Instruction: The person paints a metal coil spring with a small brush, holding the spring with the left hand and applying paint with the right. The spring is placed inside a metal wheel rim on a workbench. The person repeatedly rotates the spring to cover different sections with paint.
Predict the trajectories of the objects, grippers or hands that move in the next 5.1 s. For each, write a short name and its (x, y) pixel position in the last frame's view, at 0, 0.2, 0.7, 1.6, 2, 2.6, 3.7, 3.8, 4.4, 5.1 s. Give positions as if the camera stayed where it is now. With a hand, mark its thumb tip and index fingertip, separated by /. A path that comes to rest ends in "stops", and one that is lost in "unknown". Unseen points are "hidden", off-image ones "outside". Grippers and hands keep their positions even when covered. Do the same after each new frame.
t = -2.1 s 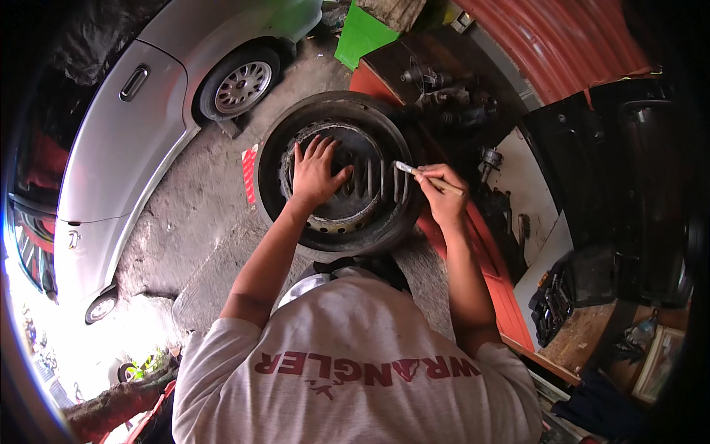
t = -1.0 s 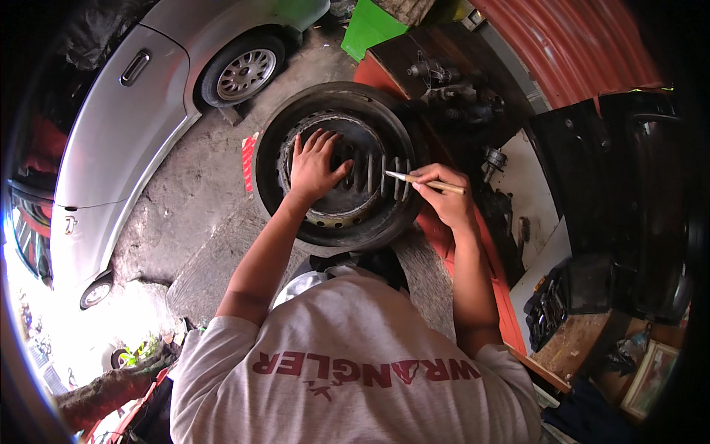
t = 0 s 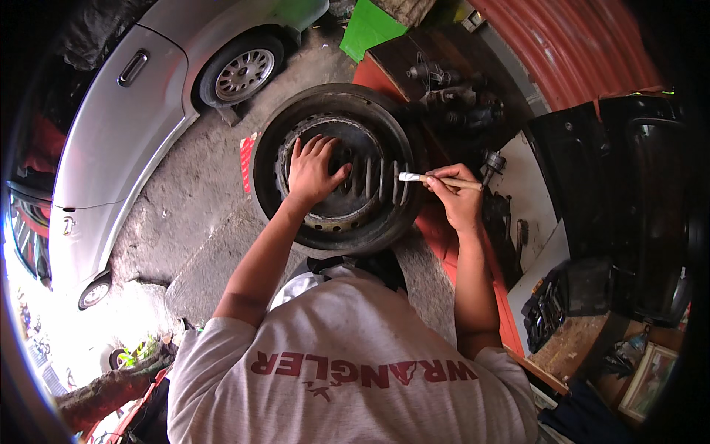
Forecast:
small wooden-handled paintbrush: (440, 181) (436, 170) (428, 186) (419, 187) (414, 198) (424, 177) (424, 167) (424, 164) (424, 163) (427, 158)
right hand: (429, 180)/(433, 178) (424, 165)/(430, 165) (417, 183)/(423, 182) (411, 191)/(414, 189) (408, 198)/(408, 195) (414, 178)/(415, 177) (415, 174)/(416, 171) (414, 170)/(416, 167) (413, 165)/(416, 163) (414, 158)/(419, 158)

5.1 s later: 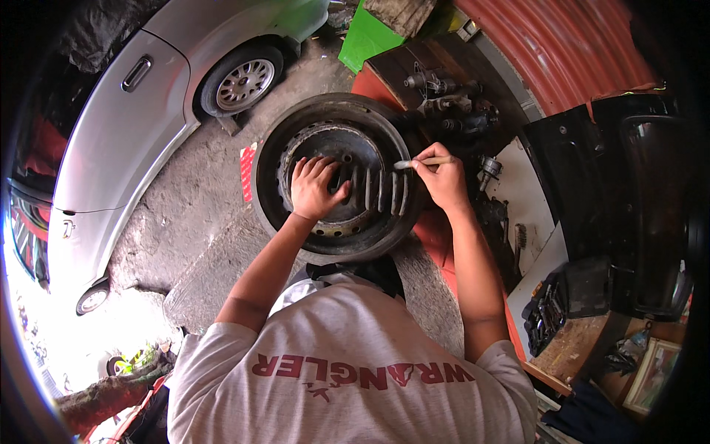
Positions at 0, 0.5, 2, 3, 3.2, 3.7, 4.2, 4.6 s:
small wooden-handled paintbrush: (425, 162) (415, 176) (432, 195) (433, 206) (430, 216) (438, 204) (437, 201) (446, 183)
left hand: (348, 183)/(337, 163) (348, 183)/(337, 164) (349, 176)/(337, 158) (385, 183)/(370, 148) (382, 178)/(370, 149) (382, 176)/(369, 150) (379, 188)/(370, 160) (378, 192)/(369, 164)
right hand: (413, 163)/(417, 162) (408, 175)/(410, 175) (424, 193)/(428, 190) (424, 205)/(428, 203) (423, 212)/(425, 209) (426, 209)/(428, 206) (430, 199)/(431, 196) (434, 193)/(435, 190)

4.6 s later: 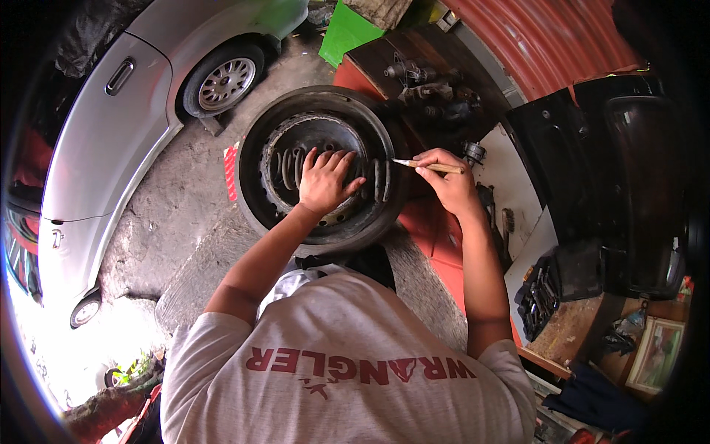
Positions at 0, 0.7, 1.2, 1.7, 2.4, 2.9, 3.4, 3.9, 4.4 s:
small wooden-handled paintbrush: (428, 165) (421, 176) (425, 162) (417, 181) (408, 171) (415, 162) (415, 173) (414, 184) (426, 161)
right hand: (417, 176)/(418, 173) (413, 180)/(414, 176) (413, 173)/(414, 169) (411, 186)/(413, 181) (399, 170)/(406, 166) (405, 168)/(408, 165) (408, 178)/(409, 175) (409, 189)/(410, 184) (411, 165)/(417, 163)

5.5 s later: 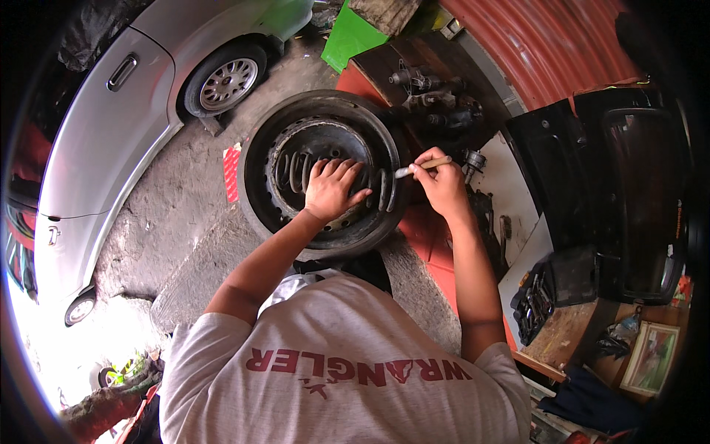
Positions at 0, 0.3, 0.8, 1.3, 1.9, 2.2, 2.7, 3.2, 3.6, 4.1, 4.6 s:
small wooden-handled paintbrush: (424, 166) (422, 169) (428, 169) (431, 172) (431, 174) (434, 177) (433, 197) (421, 197) (413, 203) (421, 198) (431, 192)
dark metal coil spring: (336, 180) (336, 180) (337, 180) (335, 180) (337, 179) (337, 179) (336, 175) (336, 162) (335, 164) (336, 165) (335, 170)
left hand: (368, 192)/(359, 162) (369, 193)/(359, 163) (370, 192)/(360, 163) (367, 192)/(359, 162) (367, 191)/(359, 162) (367, 190)/(357, 161) (371, 188)/(354, 155) (380, 160)/(356, 146) (379, 158)/(353, 149) (378, 159)/(351, 152) (376, 174)/(354, 149)
right hand: (413, 166)/(417, 165) (412, 168)/(416, 167) (417, 168)/(420, 168) (421, 171)/(422, 170) (422, 174)/(426, 171) (425, 177)/(427, 175) (422, 196)/(425, 193) (411, 197)/(414, 195) (406, 203)/(409, 199) (411, 200)/(415, 197) (424, 189)/(428, 185)

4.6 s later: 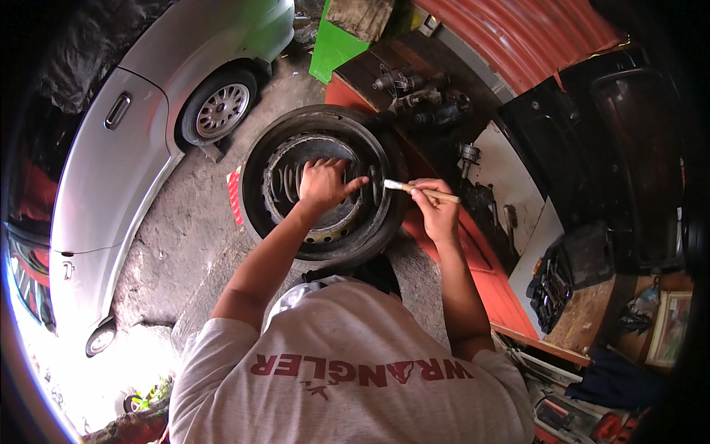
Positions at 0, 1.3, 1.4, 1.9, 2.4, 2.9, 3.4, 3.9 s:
small wooden-handled paintbrush: (422, 191) (410, 183) (409, 185) (409, 191) (426, 191) (413, 206) (409, 212) (417, 205)
dark metal coil spring: (327, 183) (329, 188) (328, 189) (330, 188) (331, 201) stops
left hand: (366, 182)/(344, 161) (275, 186)/(270, 172) (277, 186)/(270, 172) (328, 174)/(314, 150) (344, 196)/(331, 170) (346, 196)/(335, 177) stops
right hand: (414, 190)/(418, 185) (424, 177)/(415, 178) (423, 181)/(415, 181) (419, 185)/(414, 185) (420, 188)/(421, 185) (404, 203)/(407, 202) (399, 216)/(399, 215) (405, 210)/(406, 208)

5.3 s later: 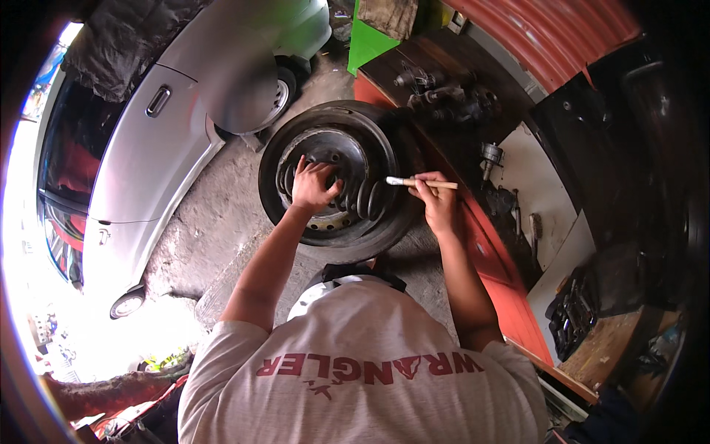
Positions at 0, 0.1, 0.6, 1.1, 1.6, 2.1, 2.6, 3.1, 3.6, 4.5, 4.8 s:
small wooden-handled paintbrush: (422, 183) (418, 186) (416, 188) (420, 168) (407, 180) (427, 172) (427, 174) (428, 172) (416, 175) (401, 181) (409, 178)
left hand: (341, 180)/(336, 165) (344, 180)/(338, 164) (348, 181)/(343, 166) (345, 178)/(339, 162) (350, 181)/(343, 165) (354, 184)/(348, 169) (354, 184)/(347, 170) (351, 181)/(345, 164) (360, 170)/(360, 162) (366, 174)/(366, 178) (366, 171)/(371, 173)
right hand: (414, 182)/(413, 179) (413, 185)/(412, 181) (408, 189)/(407, 187) (410, 168)/(412, 161) (400, 177)/(400, 157) (421, 167)/(424, 159) (419, 170)/(422, 168) (424, 168)/(424, 165) (424, 170)/(416, 168) (391, 176)/(394, 172) (384, 177)/(391, 170)

